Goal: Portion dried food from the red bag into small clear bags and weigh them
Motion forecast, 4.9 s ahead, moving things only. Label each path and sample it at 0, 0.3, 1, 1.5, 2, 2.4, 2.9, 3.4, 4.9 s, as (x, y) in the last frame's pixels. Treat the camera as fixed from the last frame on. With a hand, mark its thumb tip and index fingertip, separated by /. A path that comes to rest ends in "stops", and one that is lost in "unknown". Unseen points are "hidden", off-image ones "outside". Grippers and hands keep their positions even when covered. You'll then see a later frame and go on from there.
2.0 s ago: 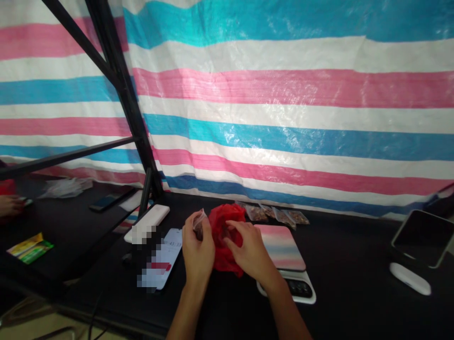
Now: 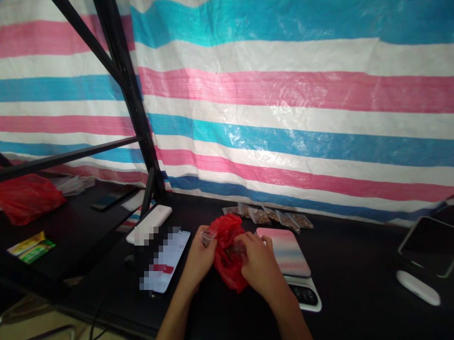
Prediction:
small clear zip bag: (208, 238) (207, 236) (205, 238) (212, 237) (219, 243) (216, 240) (203, 236) (213, 234) (286, 253)
small clear plastic cup: (238, 250) (237, 249) (236, 251) (239, 236) (226, 235) (234, 228) (236, 243) (234, 243) hidden
left hand: (221, 234)/(216, 231) (221, 231)/(217, 231) (216, 230)/(214, 232) (222, 234)/(218, 228) (227, 242)/(228, 234) (223, 235)/(218, 221) (216, 229)/(208, 228) (219, 228)/(217, 218) (242, 237)/(244, 227)
right hand: (249, 259)/(233, 246) (246, 258)/(230, 244) (250, 262)/(231, 247) (243, 243)/(235, 229) (234, 240)/(216, 228) (237, 233)/(230, 218) (231, 245)/(224, 229) (225, 245)/(222, 224) (307, 232)/(303, 231)

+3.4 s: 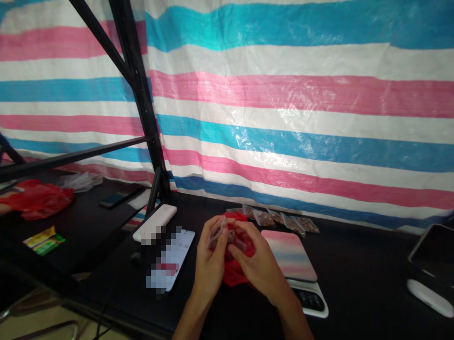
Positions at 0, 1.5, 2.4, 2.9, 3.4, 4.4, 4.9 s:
small clear zip bag: (219, 234) (291, 255) (285, 252) (255, 235) (257, 233) (285, 252) (285, 252)
left hand: (225, 228)/(223, 219) (247, 238)/(249, 228) (241, 235)/(246, 232) (225, 232)/(230, 229) (220, 232)/(225, 230) (230, 229)/(232, 226) (225, 229)/(228, 225)
right hand: (230, 246)/(228, 224) (313, 235)/(308, 234) (284, 253)/(283, 243) (257, 238)/(251, 230) (257, 235)/(252, 228) (322, 236)/(315, 232) (303, 235)/(298, 233)

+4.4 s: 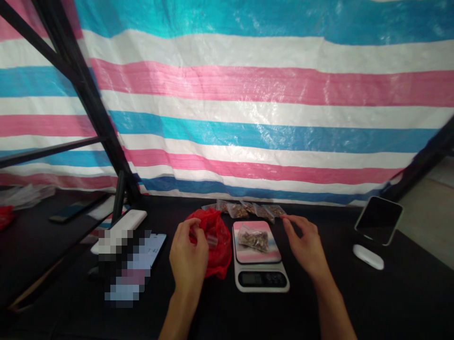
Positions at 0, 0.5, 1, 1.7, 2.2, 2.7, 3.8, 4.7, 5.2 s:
small clear zip bag: (253, 240) (253, 240) (251, 239) (230, 232) (229, 234) (232, 236) (230, 238) (228, 239) (231, 240)
left hand: (196, 227)/(200, 223) (192, 228)/(196, 223) (188, 228)/(193, 223) (221, 225)/(227, 225) (222, 224)/(228, 229) (230, 228)/(235, 230) (226, 228)/(229, 229) stops
right hand: (285, 220)/(280, 217) (268, 222)/(265, 221) (252, 236)/(252, 226) (237, 228)/(237, 228) (238, 227)/(235, 229) (236, 231)/(235, 236) (245, 258)/(234, 256) unknown

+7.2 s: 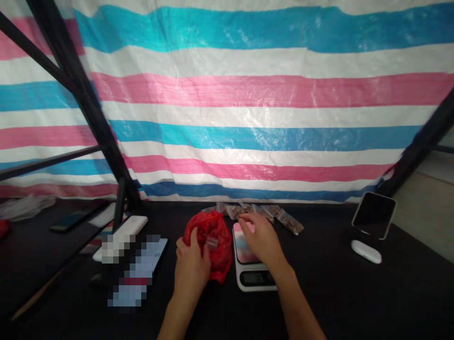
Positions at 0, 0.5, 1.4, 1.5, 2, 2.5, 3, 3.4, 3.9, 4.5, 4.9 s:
red plastic bag of dried food: (209, 243) (203, 254) (203, 243) (198, 241) (200, 250) (193, 253) stops
small clear zip bag: (290, 223) (290, 223) (290, 223) (290, 223) (284, 215) (278, 208) (230, 231) (213, 225) (197, 231) (204, 232) (202, 236)
small clear plastic cup: (212, 243) (220, 229) (293, 244) stops
left hand: (202, 243)/(195, 228) (180, 259)/(197, 232) (179, 255)/(190, 225) (165, 254)/(177, 224) (194, 251)/(201, 228) (229, 238)/(236, 232) (224, 225)/(226, 233) (213, 228)/(213, 235) (189, 225)/(191, 234) (208, 249)/(205, 225) (207, 245)/(202, 223)
right hand: (242, 220)/(238, 219) (222, 232)/(216, 222) (227, 226)/(221, 222) (232, 222)/(224, 221) (263, 214)/(259, 209) (282, 213)/(281, 208) (243, 232)/(236, 220) (219, 230)/(217, 234) (209, 227)/(212, 223) (205, 235)/(206, 228) (205, 233)/(204, 235)

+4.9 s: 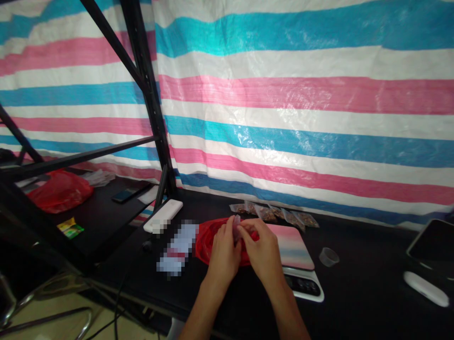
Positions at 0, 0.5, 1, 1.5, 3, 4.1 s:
small clear zip bag: (237, 228) (243, 226) (277, 217) (343, 251) (355, 257) (355, 257)
small clear zip bag: (308, 219) (308, 219) (308, 219) (308, 219) (246, 222) (238, 225)
left hand: (239, 238)/(234, 217) (236, 235)/(239, 216) (245, 231)/(241, 209) (232, 221)/(236, 214) (246, 222)/(246, 225) (238, 236)/(237, 215)
right hand: (241, 226)/(239, 227) (248, 226)/(243, 216) (296, 219)/(292, 212) (359, 239)/(356, 234) (252, 227)/(250, 215) (240, 223)/(242, 213)

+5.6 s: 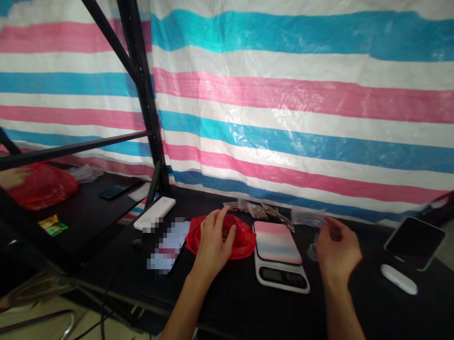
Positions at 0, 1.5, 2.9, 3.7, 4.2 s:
red plastic bag of dried food: (221, 236) (223, 240) (235, 238) stops
small clear zip bag: (308, 217) (338, 258) stops
small clear zip bag: (286, 221) (287, 218) (247, 226) (247, 223) (243, 222)
left hand: (231, 226)/(228, 207) (253, 248)/(257, 232) (247, 221)/(240, 229) (246, 219)/(242, 229) (239, 218)/(236, 225)
right hand: (328, 224)/(327, 218) (293, 227)/(288, 225) (258, 223)/(253, 221) (261, 217)/(258, 212) (255, 217)/(252, 212)

